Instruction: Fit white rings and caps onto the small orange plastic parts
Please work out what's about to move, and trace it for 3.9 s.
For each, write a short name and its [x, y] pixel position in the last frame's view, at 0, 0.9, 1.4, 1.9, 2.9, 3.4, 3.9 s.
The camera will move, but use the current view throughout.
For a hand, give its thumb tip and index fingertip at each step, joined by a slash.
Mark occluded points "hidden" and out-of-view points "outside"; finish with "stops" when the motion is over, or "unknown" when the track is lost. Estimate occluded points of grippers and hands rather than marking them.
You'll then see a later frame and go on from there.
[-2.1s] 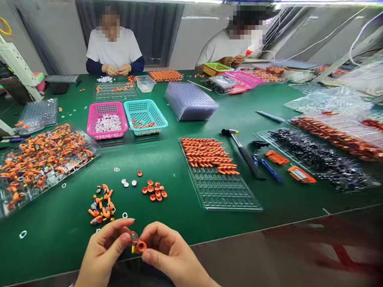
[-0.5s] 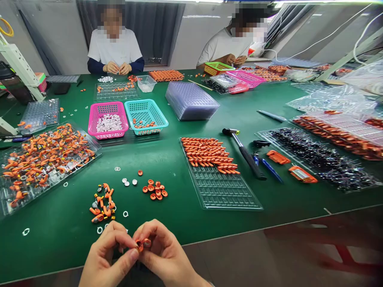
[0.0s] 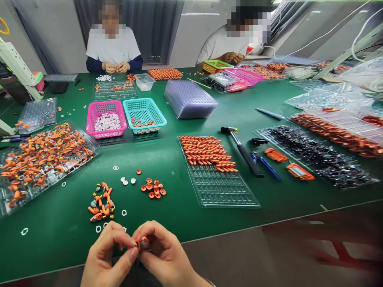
small orange earbud-shaped plastic part: [144, 242] [144, 249] [145, 249] [142, 251] [136, 245] [138, 246] [136, 250]
left hand: [136, 247]/[134, 252] [131, 251]/[141, 241] [132, 248]/[140, 240] [131, 243]/[136, 240] [130, 245]/[134, 241] [140, 248]/[135, 256] [134, 251]/[137, 274]
right hand: [134, 252]/[140, 248] [146, 247]/[142, 249] [140, 260]/[140, 253] [139, 263]/[136, 251] [141, 248]/[135, 246] [142, 250]/[139, 247] [142, 254]/[135, 252]

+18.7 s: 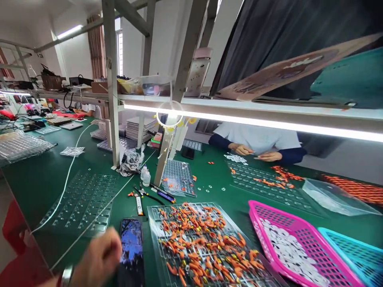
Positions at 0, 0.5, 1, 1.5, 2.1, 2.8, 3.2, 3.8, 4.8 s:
white charging cable: [61, 195] [91, 220] [97, 166] [111, 177] stops

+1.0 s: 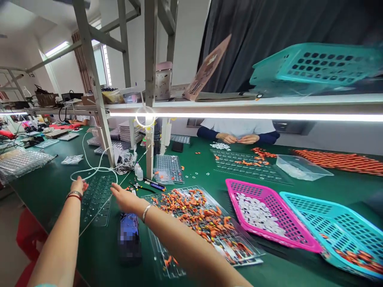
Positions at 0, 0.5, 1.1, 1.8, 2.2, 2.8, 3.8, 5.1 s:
white charging cable: [96, 170] [175, 170] stops
left hand: [96, 182]/[96, 177] [105, 203]/[102, 207] [167, 240]/[159, 226] outside outside outside outside outside
right hand: [113, 201]/[108, 194] [122, 202]/[121, 195] outside outside outside outside outside outside

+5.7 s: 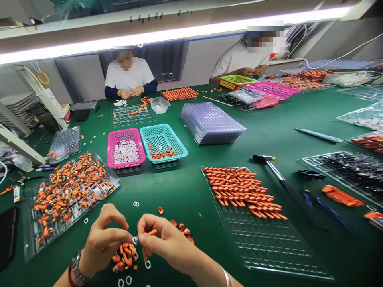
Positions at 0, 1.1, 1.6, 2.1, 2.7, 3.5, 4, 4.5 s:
small orange earbud-shaped plastic part: [149, 234] [149, 235] [148, 231] [142, 230] [143, 229] [145, 222] [142, 223] [138, 227]
small white ring: [135, 240] [136, 240] [136, 226] [134, 227] [135, 223] [136, 218] [135, 222] [134, 227]
left hand: [126, 234]/[135, 242] [129, 234]/[132, 237] [136, 228]/[143, 228] [128, 223]/[135, 231] [131, 227]/[137, 232] [132, 222]/[136, 219] [129, 224]/[134, 222] [130, 226]/[131, 225]
right hand: [137, 237]/[142, 239] [131, 239]/[143, 241] [143, 229]/[142, 234] [140, 232]/[138, 234] [139, 229]/[137, 233] [143, 219]/[139, 226] [142, 222]/[138, 230] [144, 224]/[139, 233]

